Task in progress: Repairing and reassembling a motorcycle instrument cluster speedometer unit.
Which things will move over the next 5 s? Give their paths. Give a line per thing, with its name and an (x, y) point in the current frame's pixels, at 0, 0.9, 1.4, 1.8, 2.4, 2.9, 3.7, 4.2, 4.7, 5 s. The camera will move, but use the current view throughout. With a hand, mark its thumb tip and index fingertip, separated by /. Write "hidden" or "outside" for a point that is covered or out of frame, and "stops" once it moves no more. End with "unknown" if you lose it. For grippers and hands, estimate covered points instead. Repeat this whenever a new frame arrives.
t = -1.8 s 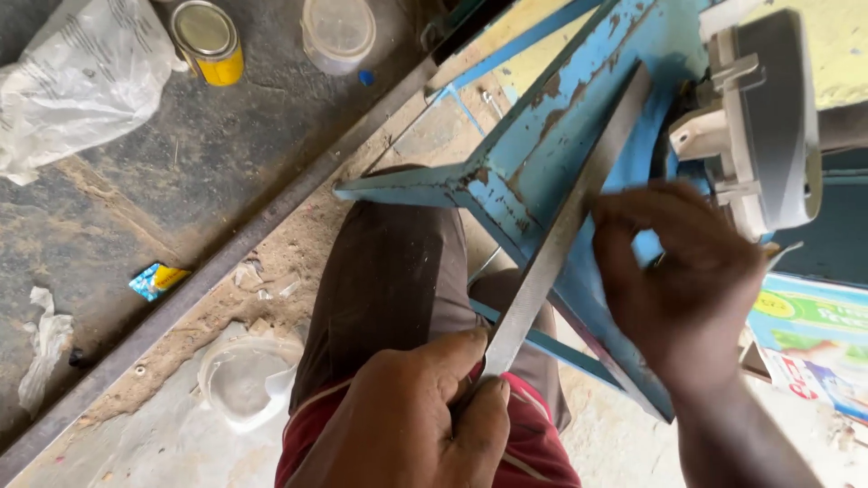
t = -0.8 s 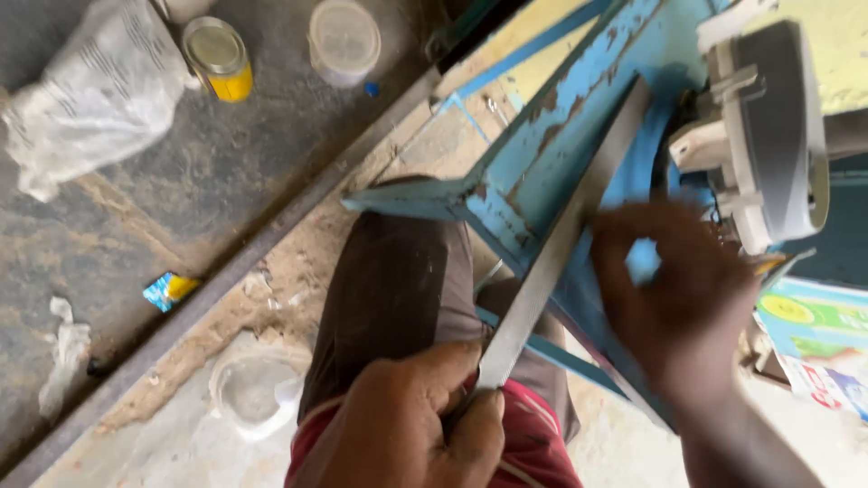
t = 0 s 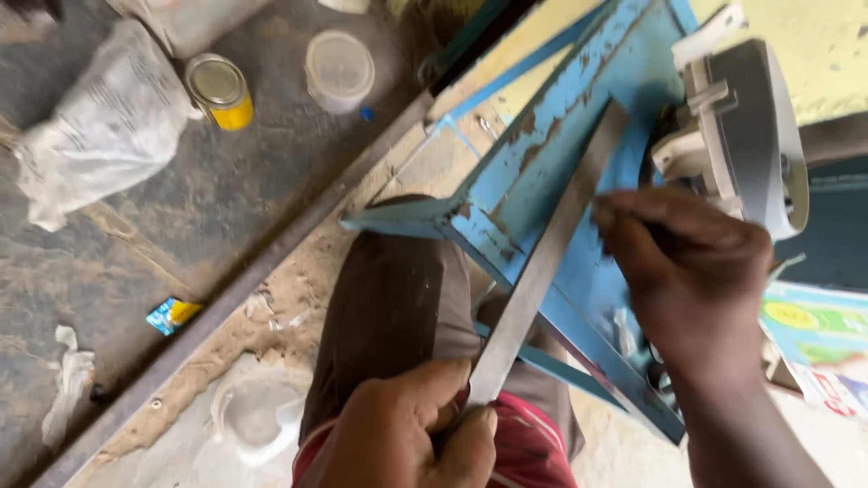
left hand: (483, 415)/(502, 379) (486, 424)/(505, 391) (482, 413)/(504, 375) (484, 414)/(487, 400) (483, 419)/(503, 386) (484, 419)/(507, 383) (476, 417)/(481, 412) (484, 418)/(504, 394) (479, 419)/(496, 407) (486, 425)/(511, 393)
right hand: (615, 198)/(612, 188) (587, 261)/(578, 243) (597, 243)/(589, 227) (558, 306)/(558, 295) (604, 254)/(596, 241) (599, 254)/(593, 234) (586, 257)/(575, 247) (591, 259)/(587, 247) (616, 232)/(606, 223) (595, 247)/(591, 226)

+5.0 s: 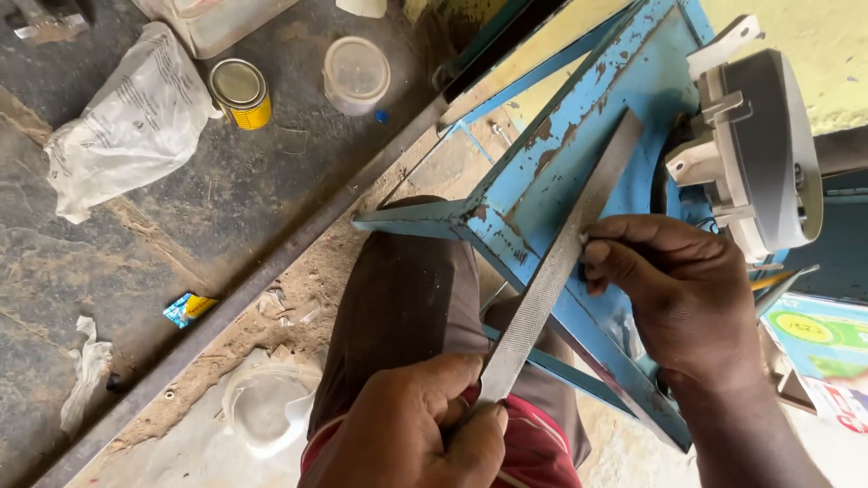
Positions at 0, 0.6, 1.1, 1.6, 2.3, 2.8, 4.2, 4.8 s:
flat metal file: (562, 256) (563, 254) (561, 257) (560, 251) (563, 238) (569, 244) (559, 254) (585, 192)
small white speedometer needle: (583, 239) (584, 238) hidden hidden hidden hidden hidden (675, 315)
left hand: (491, 421)/(516, 391) (492, 416)/(516, 384) (493, 417)/(517, 384) (492, 408)/(517, 382) (492, 406)/(515, 383) (491, 418)/(516, 376) (491, 404)/(510, 387) (498, 302)/(469, 229)
right hand: (598, 250)/(594, 230) (590, 253)/(590, 241) (602, 250)/(598, 238) (607, 254)/(589, 250) (584, 279)/(588, 265) (583, 293)/(581, 276) (641, 221)/(633, 204) (697, 340)/(676, 311)

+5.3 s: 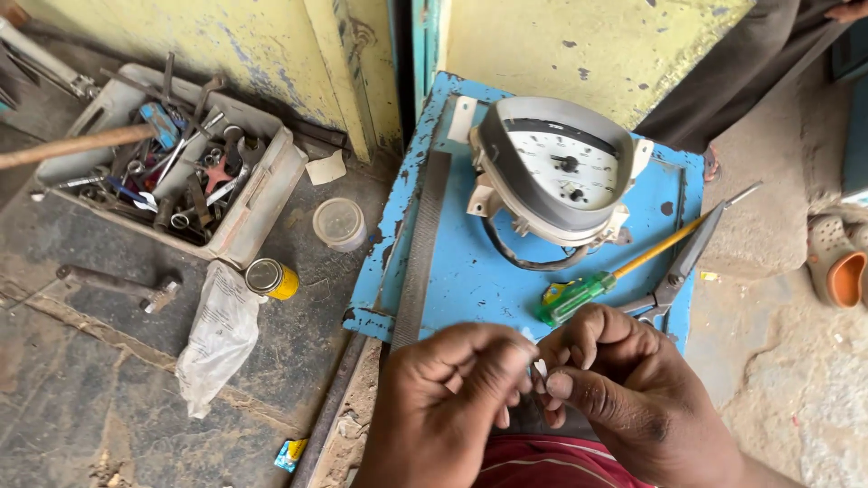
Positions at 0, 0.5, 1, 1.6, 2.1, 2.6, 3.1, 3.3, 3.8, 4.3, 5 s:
small white speedometer needle: (540, 367) (555, 365) (544, 347) (584, 331) (541, 185) (538, 180) (537, 185) (536, 187) (537, 186) (533, 179) (535, 178)
left hand: (529, 362)/(541, 366) (562, 377)/(574, 368) (541, 355)/(551, 307) (586, 337)/(587, 271) (526, 196)/(535, 120) (526, 196)/(530, 134) (526, 198)/(530, 140) (529, 200)/(533, 144) (532, 203)/(541, 146) (530, 193)/(535, 141) (531, 185)/(535, 126)
right hand: (563, 379)/(578, 370) (573, 370)/(589, 368) (578, 358)/(553, 333) (605, 343)/(589, 339) (634, 205)/(626, 188) (561, 217)/(547, 188) (554, 218)/(543, 196) (552, 217)/(541, 193) (552, 214)/(543, 193) (552, 222)/(543, 185) (549, 199)/(543, 177)

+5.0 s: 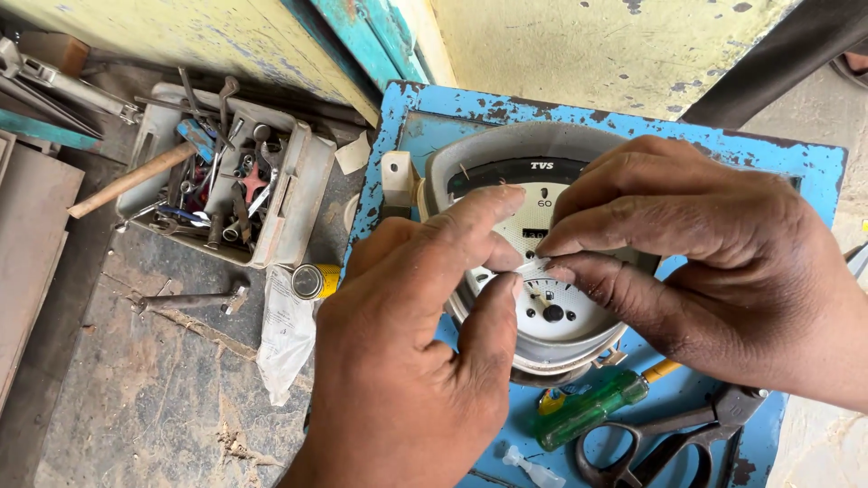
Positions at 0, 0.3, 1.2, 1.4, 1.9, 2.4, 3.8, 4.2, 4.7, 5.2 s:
left hand: (519, 287)/(511, 188) (497, 285)/(498, 197) (506, 278)/(525, 204) (508, 279)/(526, 193) (503, 284)/(504, 185) (507, 290)/(503, 189) (502, 295)/(503, 205) (502, 298)/(499, 200) (504, 293)/(493, 194) (503, 288)/(493, 200)
right hand: (566, 286)/(552, 250) (586, 289)/(565, 234) (568, 286)/(550, 250) (568, 286)/(550, 250) (571, 293)/(549, 254) (570, 295)/(548, 254) (568, 297)/(546, 260) (568, 297)/(546, 260) (566, 295)/(548, 262) (556, 288)/(539, 255)

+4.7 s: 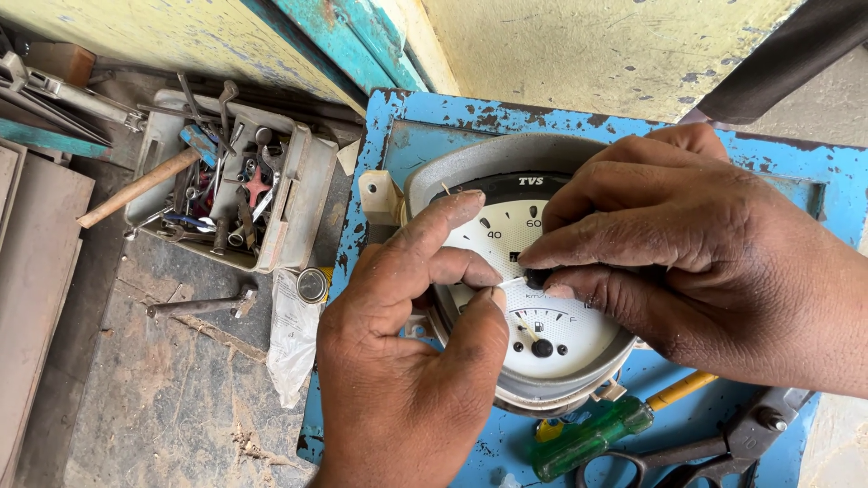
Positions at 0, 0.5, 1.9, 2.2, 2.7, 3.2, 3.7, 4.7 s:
left hand: (493, 303)/(477, 199) (494, 297)/(480, 205) (491, 297)/(442, 185) (494, 299)/(442, 187) (496, 307)/(465, 208) (500, 308)/(471, 198) (499, 304)/(458, 197) (489, 308)/(443, 206)
right hand: (558, 305)/(538, 270) (550, 297)/(531, 261) (542, 284)/(522, 256) (544, 286)/(524, 254) (543, 292)/(522, 258) (553, 288)/(530, 257) (555, 296)/(535, 255) (539, 296)/(522, 267)

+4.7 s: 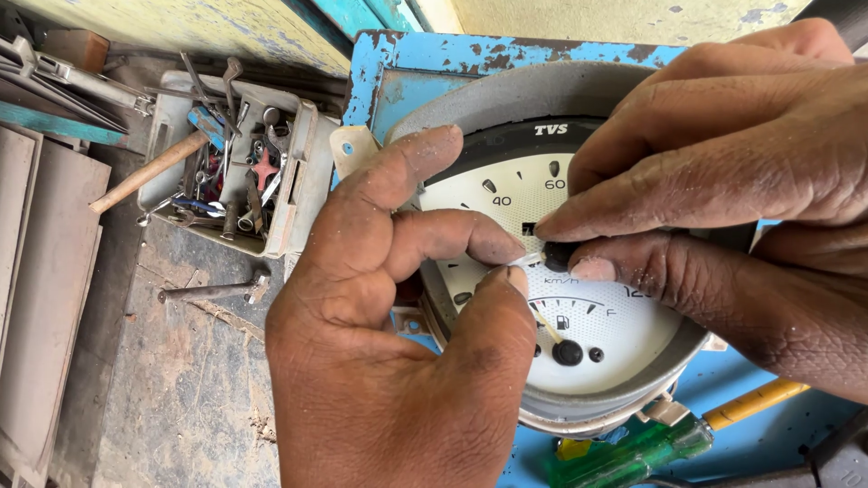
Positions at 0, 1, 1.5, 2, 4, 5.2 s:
small white speedometer needle: (526, 260) (519, 267) (515, 276) (529, 278) hidden hidden
left hand: (505, 289)/(438, 140) (498, 286)/(463, 148) (503, 289)/(445, 107) (495, 304)/(453, 158) unknown
right hand: (578, 272)/(553, 229) (755, 183)/(701, 134) unknown

